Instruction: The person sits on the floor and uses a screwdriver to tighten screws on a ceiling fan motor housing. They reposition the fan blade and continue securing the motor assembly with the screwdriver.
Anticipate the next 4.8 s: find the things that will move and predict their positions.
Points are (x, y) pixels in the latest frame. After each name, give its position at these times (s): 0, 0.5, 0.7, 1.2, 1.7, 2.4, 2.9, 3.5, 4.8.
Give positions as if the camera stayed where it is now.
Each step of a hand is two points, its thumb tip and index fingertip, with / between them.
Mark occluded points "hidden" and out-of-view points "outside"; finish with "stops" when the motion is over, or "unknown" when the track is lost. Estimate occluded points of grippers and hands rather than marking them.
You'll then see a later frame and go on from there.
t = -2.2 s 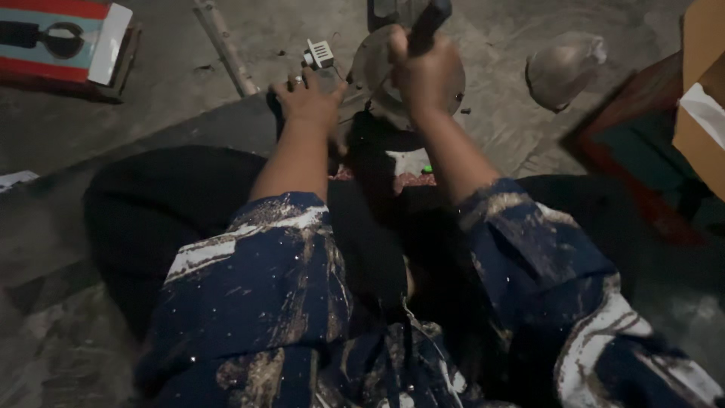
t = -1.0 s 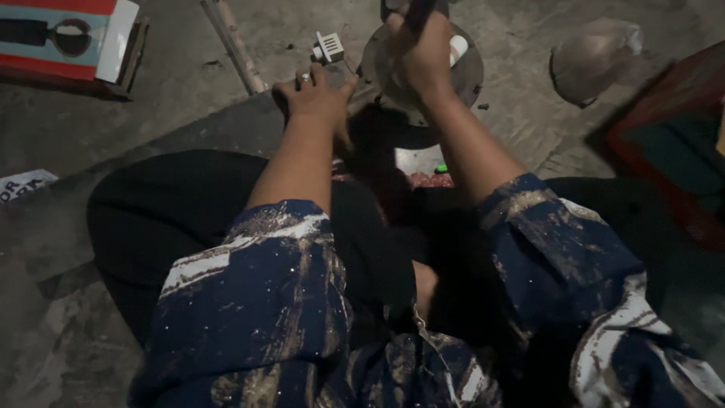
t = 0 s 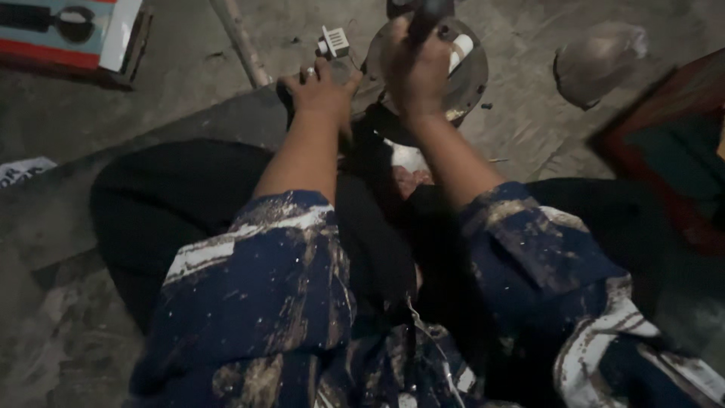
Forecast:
large dark-handled screwdriver: (421, 27) (437, 38) (428, 37) (449, 0) outside (441, 7) (465, 35) (542, 40) (395, 165)
ceiling fan motor with attached blades: (428, 70) (427, 76) (433, 76) (447, 79) (450, 75) (442, 74) (431, 72) (433, 75) (363, 56)
left hand: (347, 143)/(357, 71) (356, 114)/(359, 79) (380, 81)/(383, 64) (408, 67)/(410, 70) (392, 80)/(388, 83) (399, 74)/(402, 74) (361, 154)/(346, 62) (374, 115)/(345, 67) (290, 91)/(255, 37)
right hand: (398, 22)/(401, 39) (419, 22)/(412, 44) (397, 36)/(400, 55) (402, 22)/(408, 3) outside (419, 16)/(433, 2) (443, 43)/(450, 20) (500, 35)/(516, 20) (395, 101)/(407, 75)

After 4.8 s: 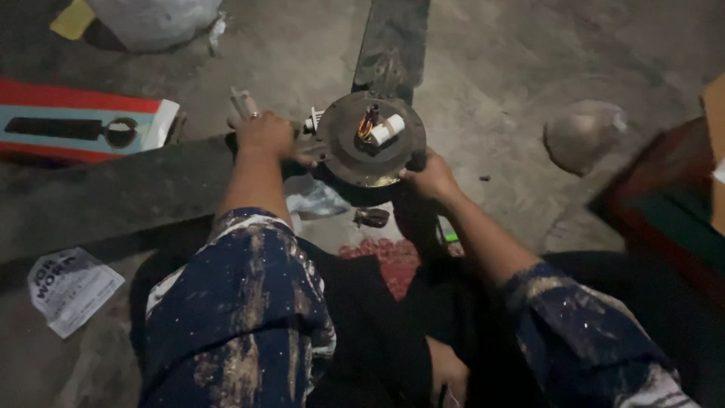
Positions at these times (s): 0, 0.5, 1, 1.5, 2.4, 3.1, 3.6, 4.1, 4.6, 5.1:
ceiling fan motor with attached blades: (370, 139) (357, 138) (372, 125) (376, 122) (392, 149) stops
long red and blue fan blade box: (77, 125) (77, 125) (77, 125) (77, 125) (77, 125) (37, 143) (30, 110) (43, 115) (70, 134) (83, 135)
left hand: (314, 168)/(289, 132) (299, 172)/(285, 129) (343, 172)/(319, 127) (313, 125)/(303, 113) (166, 142)/(132, 140) (117, 139)/(133, 144) (114, 134)/(131, 143) (141, 138)/(169, 140) (174, 164)/(201, 167) (146, 169)/(172, 176)
right hand: (402, 172)/(411, 151) (380, 173)/(399, 149) (405, 138)/(418, 121) (424, 116)/(430, 108) (261, 158)/(261, 157) (210, 163)/(235, 153) (209, 76)/(205, 78) (211, 133)/(197, 116) (212, 151)/(209, 147) (254, 170)/(263, 167)

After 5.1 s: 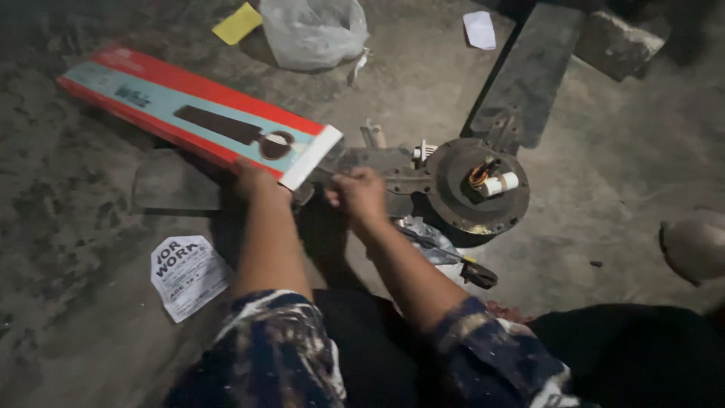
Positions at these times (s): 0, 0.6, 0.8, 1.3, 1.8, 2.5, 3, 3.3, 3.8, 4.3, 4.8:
long red and blue fan blade box: (202, 118) (125, 175) (95, 181) (104, 193) (343, 204) stops
loose dark fan blade: (323, 176) (348, 152) (367, 129) (473, 75) (683, 135) (675, 111) (580, 230) (595, 257) (555, 250) (528, 262) (527, 259)
small dark screw: (596, 263) (596, 263) (596, 263) (596, 263) (596, 263) (596, 263) (596, 263) (596, 263) (596, 263) (596, 263) (598, 236)
left hand: (234, 153)/(252, 162) (186, 181)/(195, 180) (157, 185)/(170, 177) (161, 168)/(173, 164) (453, 162)/(447, 150) (553, 218)/(548, 199) (495, 201)/(481, 210) (528, 220)/(506, 227) (541, 227)/(534, 232) (488, 238)/(473, 242) (502, 246)/(486, 243)
right hand: (339, 177)/(348, 176) (400, 162)/(407, 161) (475, 144)/(467, 147) (646, 130)/(626, 108) outside outside (625, 195)/(634, 214) (663, 238)/(670, 250) (567, 211)/(570, 196) (613, 226)/(620, 226) (582, 225)/(584, 222)

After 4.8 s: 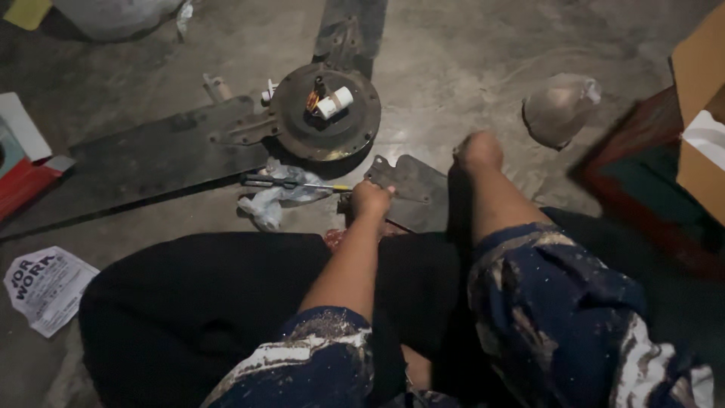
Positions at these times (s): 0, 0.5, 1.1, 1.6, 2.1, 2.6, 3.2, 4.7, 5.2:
loose dark fan blade: (419, 195) (417, 187) (411, 197) (407, 194) (406, 186) (409, 193) (404, 195) (419, 189) (424, 189)
small dark screw: (457, 153) (403, 112) hidden hidden hidden hidden hidden (374, 120) (375, 121)
left hand: (393, 189)/(380, 190) (389, 183)/(382, 181) (378, 181)/(380, 174) (389, 178)/(384, 171) (389, 175)/(383, 174) (375, 166)/(373, 155) (372, 173)/(376, 165) (376, 156)/(375, 160) (380, 145)/(384, 178)
right hand: (461, 148)/(463, 145) (410, 116)/(410, 114) (371, 141)/(370, 129) (374, 135)/(368, 129) (373, 121)/(367, 121) (375, 133)/(377, 127) (374, 121)/(373, 119) (403, 129)/(401, 125) (403, 128)/(398, 123)

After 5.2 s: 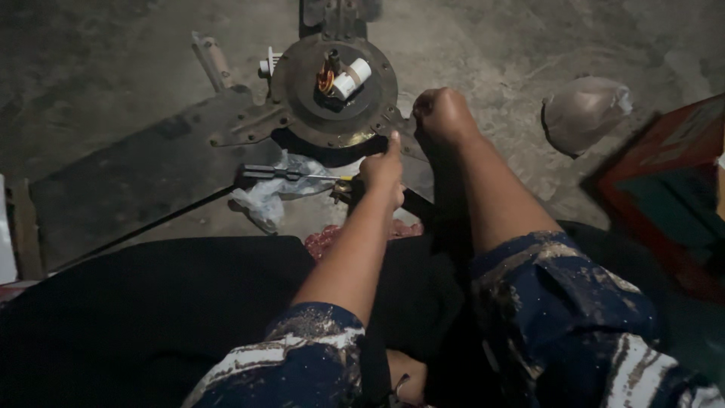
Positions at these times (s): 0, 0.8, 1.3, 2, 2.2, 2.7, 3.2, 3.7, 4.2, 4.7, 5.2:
small dark screw: (416, 111) (389, 105) (383, 108) (426, 97) (410, 90) (396, 101) (385, 103) hidden hidden hidden hidden
left hand: (397, 130)/(397, 166) (390, 129)/(399, 157) (393, 135)/(402, 157) (391, 127)/(390, 150) (389, 127)/(397, 153) (391, 126)/(400, 152) (390, 128)/(398, 153) (388, 145)/(399, 154) (390, 132)/(397, 158) (388, 135)/(396, 153) (391, 136)/(400, 151)
right hand: (422, 113)/(416, 106) (398, 107)/(396, 94) (400, 109)/(387, 101) (430, 99)/(428, 86) (419, 98)/(415, 86) (404, 104)/(403, 92) (394, 107)/(391, 93) (394, 106)/(386, 103) (383, 108)/(393, 105) (389, 108)/(381, 100) (393, 106)/(387, 103)

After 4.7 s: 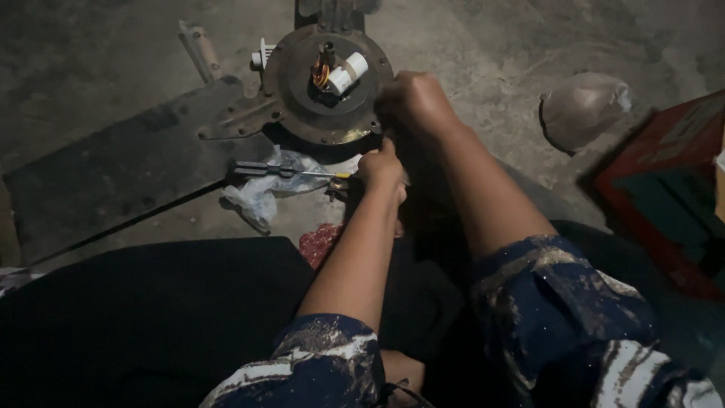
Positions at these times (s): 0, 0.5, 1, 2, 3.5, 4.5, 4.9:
loose dark fan blade: (435, 179) (437, 180) (431, 181) (433, 183) (429, 189) stops
small dark screw: hidden hidden (373, 109) (381, 99) hidden hidden (392, 99)
right hand: (388, 109)/(380, 101) (392, 106)/(386, 104) (379, 104)/(393, 102) (389, 105)/(384, 91) (387, 108)/(383, 99) (380, 110)/(377, 98) (403, 88)/(410, 80)

